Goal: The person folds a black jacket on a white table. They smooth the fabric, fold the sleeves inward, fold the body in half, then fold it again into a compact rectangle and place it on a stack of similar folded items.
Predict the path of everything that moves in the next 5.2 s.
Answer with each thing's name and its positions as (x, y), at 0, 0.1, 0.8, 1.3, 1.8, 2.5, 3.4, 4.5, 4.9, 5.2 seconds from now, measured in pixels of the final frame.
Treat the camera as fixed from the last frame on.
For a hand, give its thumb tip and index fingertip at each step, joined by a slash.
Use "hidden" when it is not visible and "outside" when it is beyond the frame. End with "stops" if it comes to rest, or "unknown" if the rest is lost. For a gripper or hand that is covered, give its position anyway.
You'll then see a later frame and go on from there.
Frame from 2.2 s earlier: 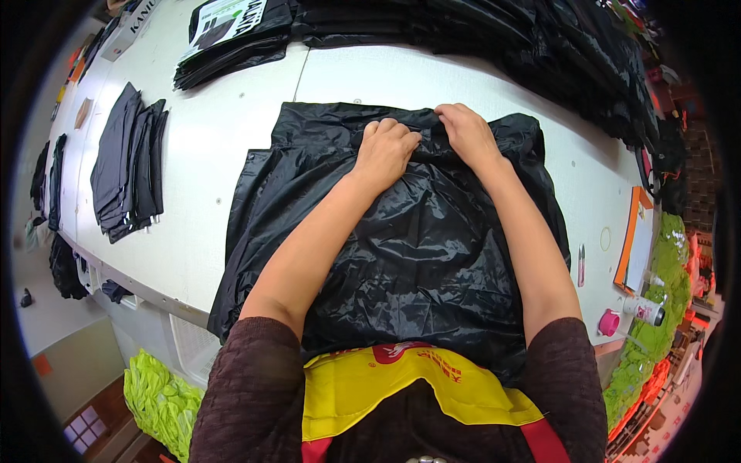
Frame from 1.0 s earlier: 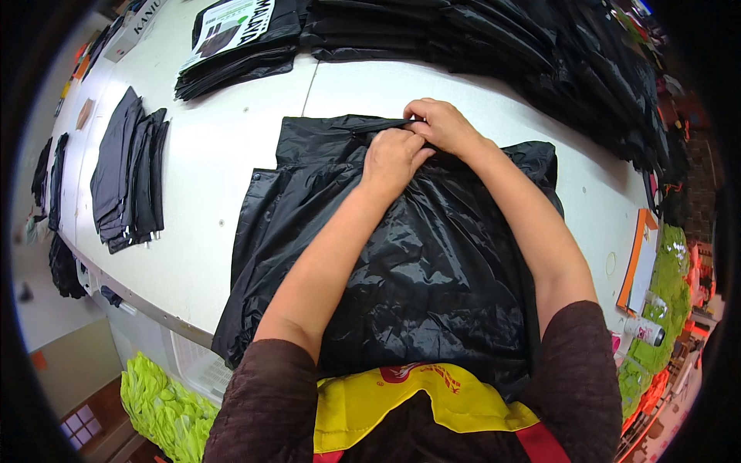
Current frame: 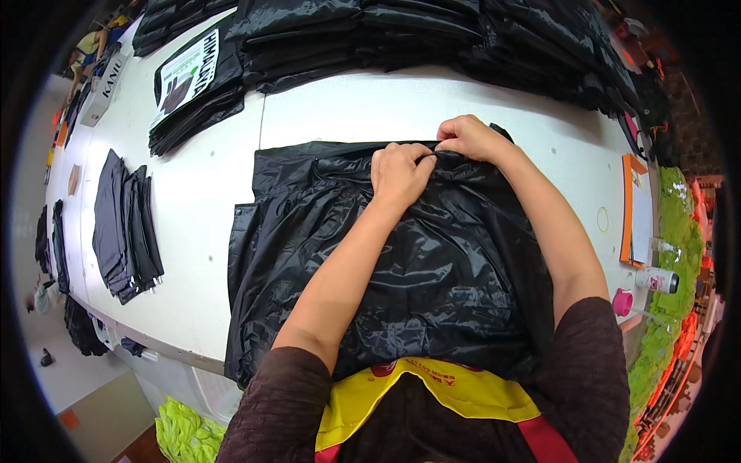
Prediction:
black jacket: (396, 255) (396, 256) (398, 259) (405, 258) (378, 248) (379, 260) (422, 281) (451, 302) (446, 328) (440, 322)
pink thread snips: (581, 253) (581, 253) (581, 253) (581, 253) (581, 253) hidden (545, 208) (591, 222) (582, 218) (608, 248)
left hand: (437, 159)/(429, 155) (430, 157)/(423, 155) (447, 176)/(442, 164) (453, 170)/(455, 162) (441, 142)/(437, 146) (258, 231)/(238, 227) (386, 186)/(371, 162) (515, 184)/(505, 177) (524, 224)/(511, 213) (518, 221)/(505, 216)
right hand: (442, 147)/(444, 144) (445, 147)/(446, 144) (433, 137)/(436, 139) (469, 167)/(471, 155) (472, 156)/(478, 155) (576, 213)/(593, 203) (532, 208)/(535, 210) (560, 211)/(564, 194) (545, 213)/(542, 216) (603, 226)/(572, 237)

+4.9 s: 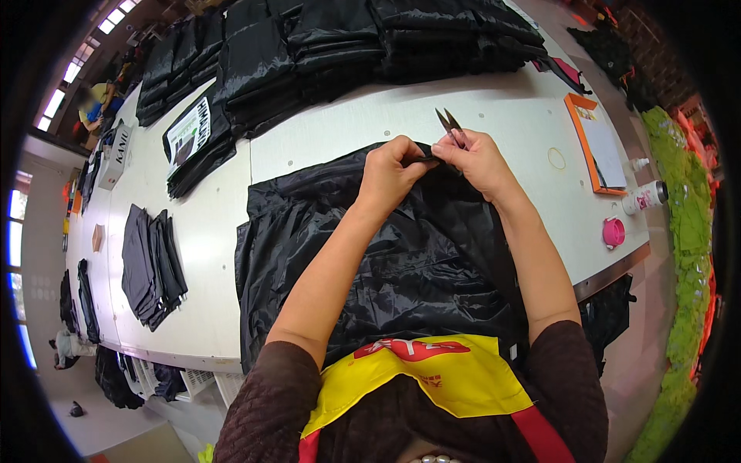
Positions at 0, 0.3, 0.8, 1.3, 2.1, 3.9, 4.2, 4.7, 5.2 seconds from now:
black jacket: (388, 260) (389, 263) (392, 266) (382, 257) (350, 366) (321, 221) (377, 189) (358, 218) (341, 256)
pink thread snips: (454, 132) (471, 136) (457, 171) (536, 202) hidden hidden hidden hidden hidden
left hand: (430, 164)/(415, 160) (426, 165)/(412, 164) (430, 169)/(417, 169) (325, 226)/(305, 201) (255, 404)/(244, 383) (227, 236)/(227, 232) (226, 311)/(226, 307) (323, 288)/(312, 285) (250, 306)/(246, 293)
right hand: (435, 147)/(437, 151) (478, 130)/(461, 152) (462, 170)/(473, 189) (516, 218)/(538, 210) (578, 320)/(585, 266) (559, 175)/(558, 168) (557, 256)/(559, 252) (469, 177)/(470, 158) (417, 225)/(423, 228)

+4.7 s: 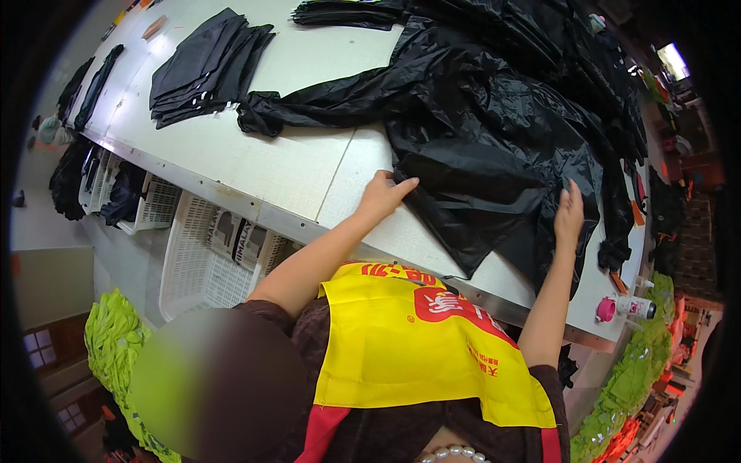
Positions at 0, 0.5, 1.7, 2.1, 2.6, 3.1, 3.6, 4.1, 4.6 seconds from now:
black jacket: (492, 150) (463, 165) (447, 167) (426, 168) (417, 188) (406, 189) (414, 180) (416, 159) (426, 170)
pink thread snips: hidden hidden (446, 217) (458, 221) (464, 212) (429, 231) (388, 252) (394, 250) (500, 208)
left hand: (408, 182)/(388, 175) (307, 153)/(311, 140) (293, 141)/(286, 143) (279, 158)/(274, 164) (305, 266)/(289, 247) (275, 248)/(274, 250) (252, 254)/(249, 256) (273, 106)/(266, 106) (378, 241)/(386, 239)
right hand: (564, 191)/(570, 180) (529, 189)/(524, 195) (443, 208)/(439, 188) (458, 204)/(455, 186) (461, 201)/(458, 183) (402, 215)/(399, 208) (384, 246)/(377, 239) (386, 245)/(382, 237) (479, 193)/(458, 174)

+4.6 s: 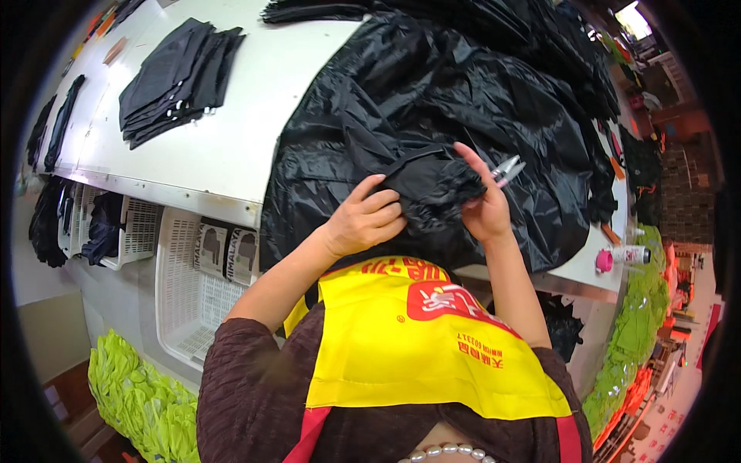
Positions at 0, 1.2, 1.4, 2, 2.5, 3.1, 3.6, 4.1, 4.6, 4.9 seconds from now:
black jacket: (434, 145) (464, 173) (468, 177) (466, 177) (459, 180) (463, 181) (461, 183) (462, 185) (461, 179) (461, 172)
pink thread snips: (502, 175) (506, 206) (493, 203) (496, 214) (515, 209) (478, 251) (501, 234) (474, 238) (453, 217) (460, 231)
left hand: (392, 223)/(400, 220) (415, 206)/(417, 216) (435, 202)/(429, 195) (413, 210)/(423, 215) (429, 224)/(438, 222) (441, 227)/(451, 235) (441, 224)/(450, 234) (442, 226)/(451, 236) (445, 265)/(446, 249) (408, 279)/(408, 255)
right hand: (482, 163)/(458, 149) (477, 216)/(468, 220) (467, 215)/(460, 221) (461, 223)/(448, 223) (490, 203)/(475, 197) (466, 235)/(468, 229) (499, 237)/(492, 234) (477, 247)/(484, 232) (449, 229)/(449, 227) (444, 239)/(451, 238)

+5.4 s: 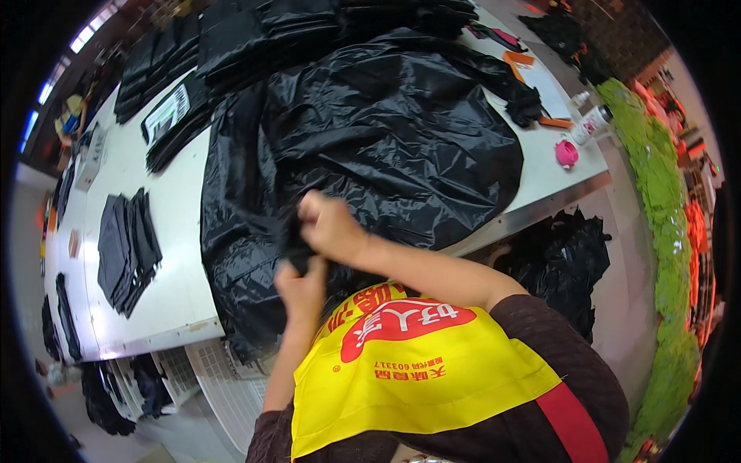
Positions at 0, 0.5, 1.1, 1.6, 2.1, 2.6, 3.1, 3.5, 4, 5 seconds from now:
black jacket: (353, 168) (367, 167) (355, 169) (350, 155) (335, 182) (336, 188) (337, 186) (333, 187) (347, 173) (386, 148)
pink thread snips: hidden hidden hidden (375, 238) (397, 184) (402, 191) (383, 210) (382, 190) (375, 207) (506, 154)
left hand: (308, 254)/(302, 249) (148, 305)/(151, 294) (351, 241)/(349, 235) (303, 205)/(305, 191) (316, 210)/(326, 206) (350, 232)/(361, 230) (346, 217)/(356, 216) (337, 213)/(348, 215) (338, 231)/(322, 221) (285, 269)/(297, 252)
right hand: (303, 232)/(303, 226) (384, 211)/(385, 204) (531, 105)/(534, 112) (369, 236)/(357, 230) (388, 191)/(388, 193) (394, 195)/(392, 194) (373, 212)/(379, 208) (383, 202)/(385, 204) (350, 228)/(358, 220) (423, 213)/(426, 199)

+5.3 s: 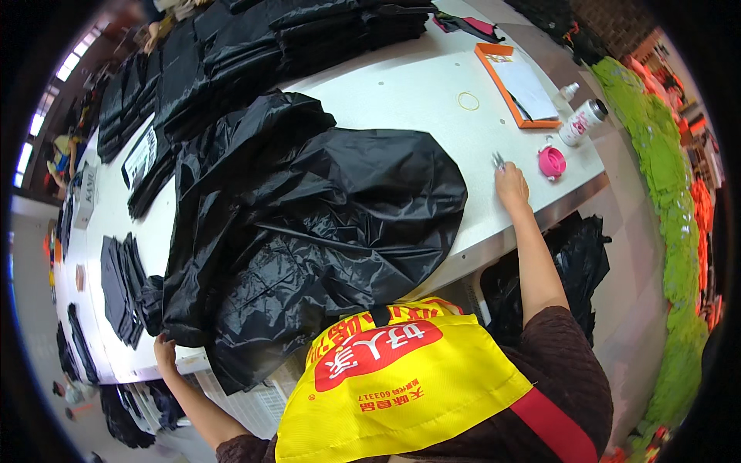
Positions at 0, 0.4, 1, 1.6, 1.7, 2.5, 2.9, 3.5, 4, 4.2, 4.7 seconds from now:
black jacket: (307, 226) (314, 205) (314, 205) (297, 223) (285, 229) (215, 297) (241, 284) (234, 269) (232, 268) (230, 266) (231, 303)
pink thread snips: (500, 166) (503, 172) (503, 172) (503, 172) (503, 172) (503, 172) (503, 172) (515, 162) (512, 170) stops
left hand: (174, 329)/(169, 319) (259, 284)/(245, 267) (286, 281)/(278, 269) (285, 131)/(272, 116) (277, 141)/(269, 137) (242, 364)/(210, 339) (254, 344)/(234, 328) (254, 330)/(233, 311) (225, 311)/(228, 310) (215, 327)/(219, 326) (233, 383)/(219, 375)
right hand: (503, 171)/(513, 171) (477, 111)/(486, 106) (486, 102)/(489, 100) (433, 145)/(423, 146) (388, 216)/(377, 202) (182, 189)/(178, 176) (214, 277)/(203, 270) (513, 172)/(526, 165) (272, 186)/(276, 197) (256, 175)/(256, 181) (242, 191)/(223, 198)

